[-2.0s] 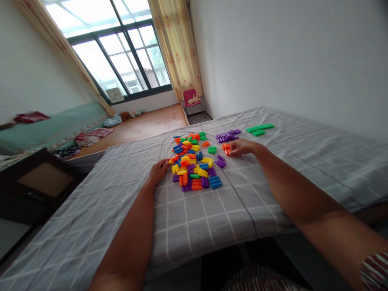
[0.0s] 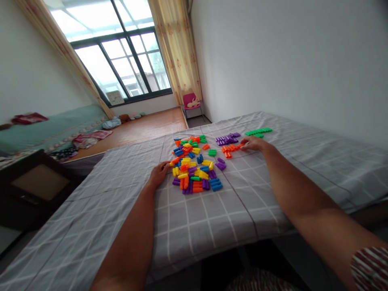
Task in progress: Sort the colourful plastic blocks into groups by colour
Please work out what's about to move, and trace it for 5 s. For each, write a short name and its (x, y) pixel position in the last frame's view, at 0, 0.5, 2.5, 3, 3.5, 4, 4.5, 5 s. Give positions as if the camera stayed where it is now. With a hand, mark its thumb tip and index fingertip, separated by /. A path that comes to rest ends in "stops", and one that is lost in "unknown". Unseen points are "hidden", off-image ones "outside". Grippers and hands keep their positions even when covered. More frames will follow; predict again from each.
left hand: (170, 164)/(172, 163) (170, 164)/(172, 163) (163, 160)/(168, 159) (164, 159)/(165, 155) (168, 160)/(173, 157) (168, 159)/(174, 160) (168, 159)/(174, 160) (168, 161)/(171, 158)
right hand: (242, 148)/(241, 145) (229, 156)/(226, 150) (172, 135)/(176, 139) (174, 155)/(173, 155) (186, 153)/(185, 148) (215, 186)/(204, 166) (205, 163)/(202, 160) (203, 171)/(201, 166)

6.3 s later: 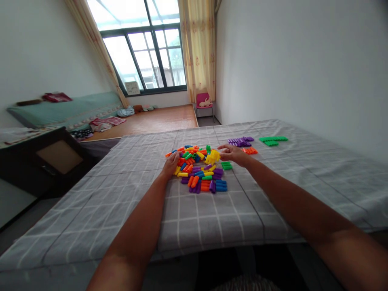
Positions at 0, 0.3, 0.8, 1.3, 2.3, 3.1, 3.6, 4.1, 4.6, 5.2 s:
yellow plastic block: (214, 155) (218, 156) (207, 155) (210, 161) (225, 164) (260, 144) (289, 149) (279, 153) stops
yellow plastic block: (210, 160) (212, 162) (199, 159) (202, 160) (214, 160) stops
left hand: (179, 154)/(183, 154) (179, 153)/(181, 152) (196, 162)/(197, 158) (199, 162)/(202, 157) (171, 151)/(174, 151) (172, 156)/(174, 156) stops
right hand: (218, 156)/(218, 152) (221, 158)/(219, 153) (213, 158)/(212, 150) (211, 158)/(208, 153) (228, 170)/(221, 161) (257, 144)/(260, 143) (285, 148)/(289, 147) (278, 157)/(279, 150) (278, 155)/(279, 150) (266, 145)/(264, 142)

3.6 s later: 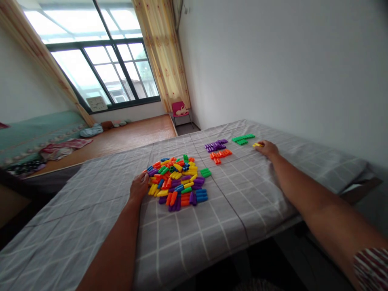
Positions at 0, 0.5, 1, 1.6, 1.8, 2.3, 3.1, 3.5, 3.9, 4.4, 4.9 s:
yellow plastic block: (258, 145) (250, 150) stops
yellow plastic block: (193, 169) (193, 169) (193, 169) (193, 169) (193, 169) (224, 142) (257, 147) stops
green plastic block: (206, 173) (206, 173) (206, 173) (206, 173) (206, 173) (206, 173) (206, 173) (206, 173) (206, 173) (213, 170) (213, 169)
right hand: (254, 145)/(257, 143) (250, 154)/(251, 148) (250, 153)/(250, 148) (237, 146)/(236, 142) (201, 166)/(200, 163) (225, 145)/(227, 140) (257, 147)/(259, 145) (258, 143)/(258, 141) (218, 158)/(215, 155) (216, 167)/(210, 166) (212, 175)/(209, 168)

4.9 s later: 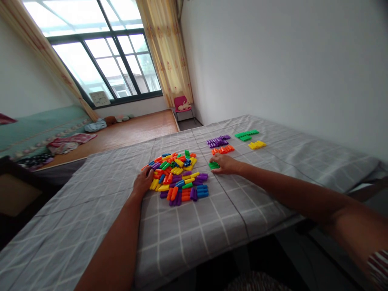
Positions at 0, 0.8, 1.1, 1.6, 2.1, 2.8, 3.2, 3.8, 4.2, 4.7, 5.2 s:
green plastic block: (214, 165) (258, 134) (256, 135) (254, 136) (254, 136) (254, 136) hidden hidden hidden hidden hidden
green plastic block: (187, 186) (187, 186) (187, 186) (187, 186) (187, 186) (213, 135) (245, 134) hidden hidden hidden hidden
green plastic block: hidden hidden hidden (187, 154) (187, 154) (187, 154) (187, 154) (187, 154) (187, 154) (185, 164) (254, 125)
right hand: (214, 171)/(211, 164) (261, 136)/(257, 133) (261, 135)/(258, 133) (262, 132)/(260, 129) (197, 167)/(194, 167) (215, 138)/(214, 136) (246, 135)/(248, 135) (233, 133)/(232, 131) (190, 155)/(186, 149) (189, 165)/(184, 164) (251, 128)/(251, 127)

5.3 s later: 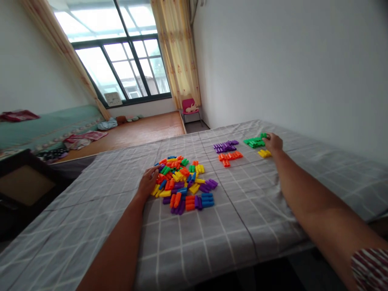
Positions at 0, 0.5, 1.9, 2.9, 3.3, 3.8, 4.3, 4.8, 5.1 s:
orange plastic block: hidden hidden hidden (191, 165) (194, 154) (226, 143) (258, 131) (239, 145) (246, 153)
right hand: (264, 137)/(266, 134) (259, 141)/(261, 140) (187, 162)/(185, 162) (190, 171)/(188, 166) (197, 155)/(196, 152) unknown

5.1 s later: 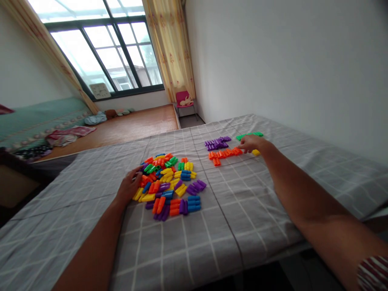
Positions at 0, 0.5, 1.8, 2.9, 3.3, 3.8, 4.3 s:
yellow plastic block: (189, 167) (189, 167) (220, 145) (256, 149) (256, 148) (257, 148) (264, 151)
right hand: (237, 150)/(242, 150) (237, 154)/(233, 148) (222, 148)/(221, 143) (254, 148)/(259, 148) (265, 143)/(267, 141) (265, 151)/(263, 147) (235, 145)/(229, 142)

